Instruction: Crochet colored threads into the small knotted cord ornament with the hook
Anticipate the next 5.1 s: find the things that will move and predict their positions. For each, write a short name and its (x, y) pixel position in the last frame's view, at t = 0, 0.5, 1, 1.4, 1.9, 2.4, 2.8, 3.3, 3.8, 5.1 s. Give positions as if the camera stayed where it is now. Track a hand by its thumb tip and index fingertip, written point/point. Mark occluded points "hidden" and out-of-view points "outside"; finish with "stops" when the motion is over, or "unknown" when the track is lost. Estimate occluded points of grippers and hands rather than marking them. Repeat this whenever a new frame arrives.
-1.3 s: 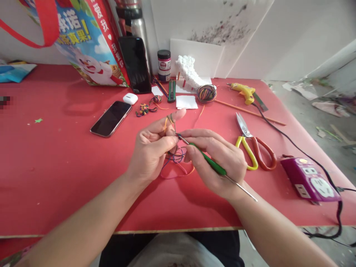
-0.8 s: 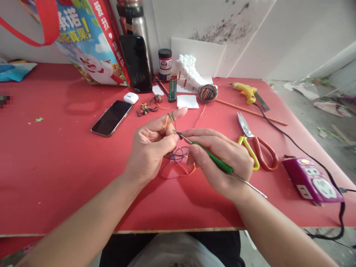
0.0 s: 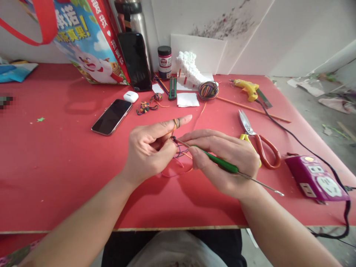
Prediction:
green-handled crochet hook: (226, 165) (238, 148) (239, 140) (222, 137) (216, 138) (218, 135) stops
multicolored knotted cord ornament with threads: (177, 149) (183, 151) (186, 154) (186, 159) (185, 158) (188, 152) (187, 147) stops
left hand: (177, 142)/(192, 129) (179, 148)/(203, 134) (184, 151)/(193, 146) (187, 158)/(205, 143) (186, 154)/(202, 132) (192, 146)/(203, 133) (197, 143)/(198, 120) (197, 137)/(193, 123) (195, 136)/(194, 124) (199, 138)/(198, 124)
right hand: (192, 148)/(182, 156) (196, 136)/(194, 146) (206, 126)/(204, 144) (213, 113)/(205, 144) (206, 117)/(199, 142) (209, 117)/(201, 137) (212, 101)/(203, 132) (215, 100)/(204, 131) (213, 101)/(203, 130) (215, 99)/(201, 130)

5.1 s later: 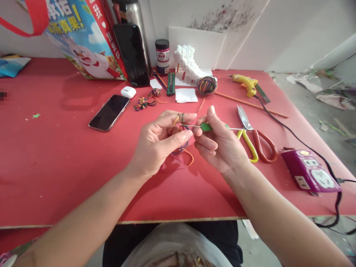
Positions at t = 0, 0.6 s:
left hand: (197, 132)/(196, 118) (199, 130)/(188, 120)

